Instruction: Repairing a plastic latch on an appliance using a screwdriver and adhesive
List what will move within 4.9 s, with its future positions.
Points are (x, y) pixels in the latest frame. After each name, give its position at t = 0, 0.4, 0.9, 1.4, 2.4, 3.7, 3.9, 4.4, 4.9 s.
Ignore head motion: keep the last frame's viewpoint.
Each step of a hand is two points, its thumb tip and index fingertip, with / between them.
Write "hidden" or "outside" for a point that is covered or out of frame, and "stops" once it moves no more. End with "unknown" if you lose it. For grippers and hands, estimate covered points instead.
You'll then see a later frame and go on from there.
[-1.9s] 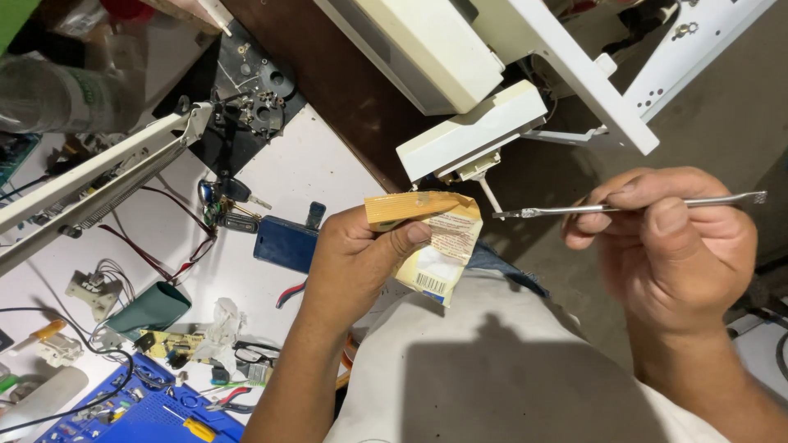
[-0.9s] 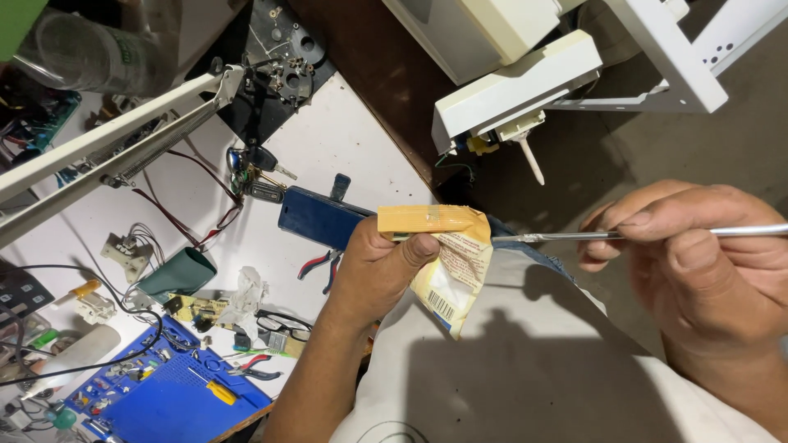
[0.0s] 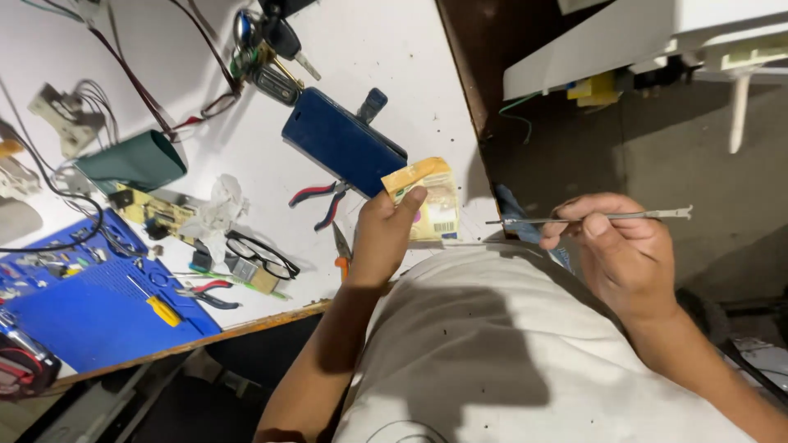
yellow powder sachet: (427, 202) (437, 191) (442, 194) (441, 197) (430, 200) (427, 210) stops
thin metal spatula tool: (589, 218) (580, 198) (576, 194) (566, 186) (544, 176) (568, 178) (659, 202) outside outside
left hand: (419, 189)/(424, 196) (428, 173)/(421, 201) (431, 181)/(415, 217) (430, 180)/(422, 210) (427, 198)/(419, 226) (418, 195)/(396, 231) (417, 198)/(388, 232) (417, 199)/(402, 234) (417, 199)/(394, 237)
right hand: (594, 223)/(567, 214) (581, 202)/(568, 193) (577, 199)/(568, 188) (568, 192)/(566, 180) (543, 175)/(526, 176) (577, 179)/(560, 173) (676, 208)/(643, 196) outside outside

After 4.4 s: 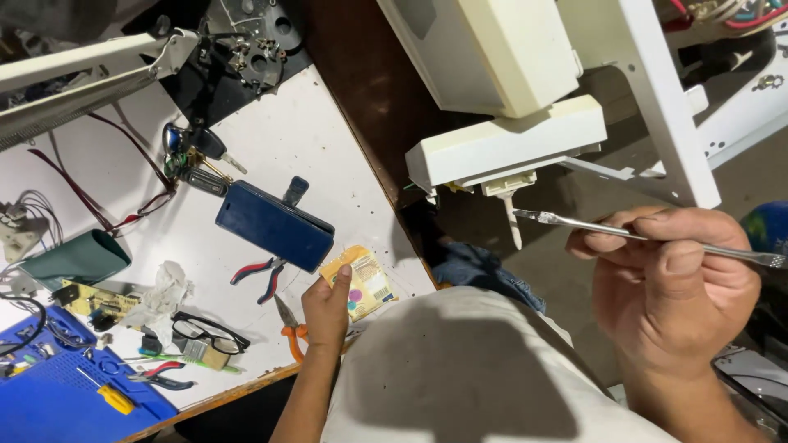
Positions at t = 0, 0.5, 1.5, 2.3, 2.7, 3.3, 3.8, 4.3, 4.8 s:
thin metal spatula tool: (653, 239) (653, 243) (653, 240) (658, 236) (522, 244) (428, 219) (422, 221) (466, 245) (633, 259)
left hand: (346, 268)/(336, 302) (346, 268)/(328, 306) (348, 269)/(329, 307) (347, 268)/(332, 305) (348, 266)/(333, 300) (346, 266)/(350, 289) (344, 265)/(350, 289) (346, 267)/(346, 297) (348, 266)/(326, 300)
right hand: (680, 250)/(649, 229) (683, 250)/(653, 235) (677, 241)/(650, 226) (692, 237)/(663, 224) (511, 250)/(497, 242) (421, 222)/(416, 219) (416, 223)/(410, 220) (459, 249)/(448, 239) (643, 272)/(626, 246)

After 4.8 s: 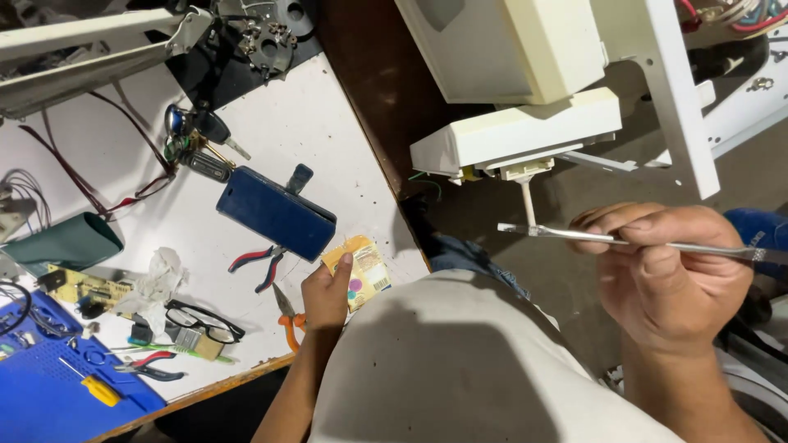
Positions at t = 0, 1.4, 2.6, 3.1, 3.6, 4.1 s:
thin metal spatula tool: (640, 242) (660, 231) (656, 232) (657, 235) (564, 251) (429, 217)
left hand: (348, 256)/(325, 290) (348, 258)/(328, 295) (349, 258)/(329, 296) (347, 258)/(329, 297) (349, 258)/(324, 292) (347, 261)/(353, 280)
right hand: (650, 254)/(633, 231) (671, 263)/(660, 239) (657, 271)/(642, 246) (648, 274)/(633, 249) (568, 256)/(555, 247) (420, 223)/(413, 218)

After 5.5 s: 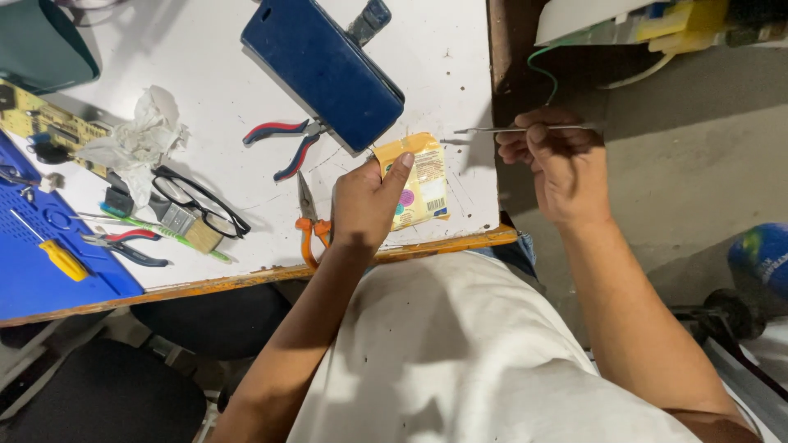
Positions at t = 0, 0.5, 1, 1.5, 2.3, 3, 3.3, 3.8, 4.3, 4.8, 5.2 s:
yellow powder sachet: (414, 181) (433, 180) (455, 171) (454, 167) (441, 174) (455, 162) (452, 159) (456, 164) (449, 162) (423, 181) (361, 255)
thin metal spatula tool: (527, 129) outside hidden hidden hidden (532, 143) (511, 148) (516, 153) (507, 156) (583, 120) (442, 84)
left hand: (397, 160)/(395, 190) (404, 159)/(364, 198) (408, 157)/(377, 198) (409, 160)/(410, 191) (414, 176)/(405, 185) (434, 159)/(428, 183) (441, 151)/(436, 177) (437, 160)/(425, 184) (433, 164)/(420, 185) (412, 197)/(396, 198) (373, 241)/(351, 236)
right hand: (532, 129)/(520, 122) outside outside outside outside (492, 183)/(482, 173) (475, 205)/(477, 174) (476, 203)/(480, 178) (473, 202)/(474, 179) (564, 126)/(533, 116) (441, 84)/(411, 58)

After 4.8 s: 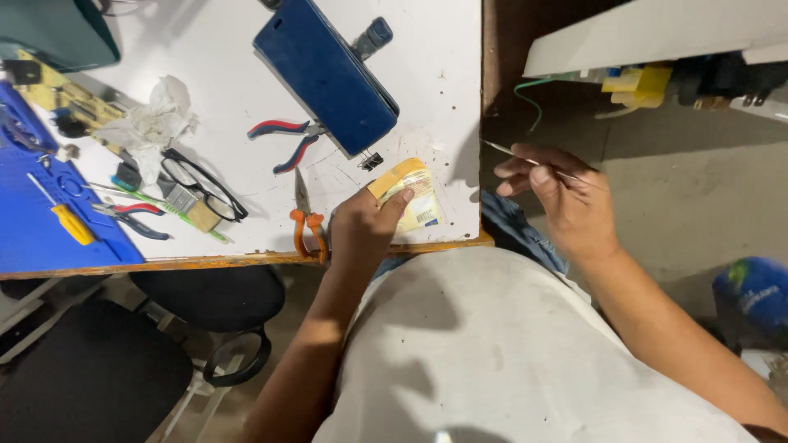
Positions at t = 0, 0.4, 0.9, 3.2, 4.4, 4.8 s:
yellow powder sachet: (409, 197) (387, 202) stops
thin metal spatula tool: (543, 166) (441, 103) (418, 42) hidden (373, 28) (373, 28)
left hand: (402, 206)/(387, 205) (360, 244)/(341, 236) (141, 292)/(156, 289) outside outside outside
right hand: (538, 163)/(514, 149) (436, 110)/(410, 85) (455, 69)/(406, 25) (356, 101)/(343, 39) outside outside

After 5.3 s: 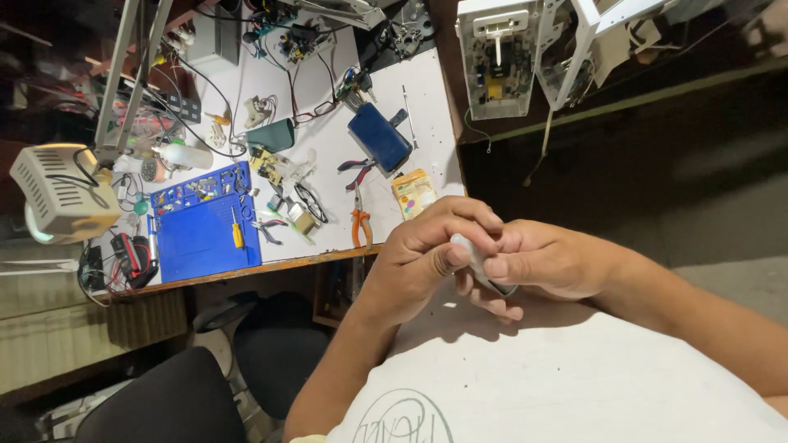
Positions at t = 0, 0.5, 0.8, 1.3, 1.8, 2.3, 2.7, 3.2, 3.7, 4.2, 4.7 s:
small white glue bottle: (490, 273) (466, 255) (467, 235) (481, 253) (484, 229) (493, 241) (497, 236) (497, 233) (480, 174) (562, 63) (568, 63)
white glue bottle cap: (461, 244) (451, 229) (436, 218) (448, 231) (441, 218) (444, 238) (450, 239) (413, 221) (402, 192) (427, 183) (386, 242)
left hand: (469, 249)/(490, 246) (451, 233)/(470, 231) (446, 220)/(461, 216) (460, 244)/(463, 214) (464, 224)/(441, 205) (480, 247)/(462, 225) (475, 250)/(465, 216) (409, 216)/(424, 216) (412, 194)/(421, 185) (432, 184)/(438, 185) (394, 244)/(397, 244)
right hand: (480, 270)/(478, 300) (465, 260)/(462, 269) (457, 249)/(467, 243) (481, 260)/(456, 268) (465, 247)/(461, 214) (478, 254)/(486, 223) (481, 251)/(477, 224) (496, 248)/(481, 234) (486, 180)/(470, 171) (550, 72)/(576, 58) (557, 72)/(588, 50)

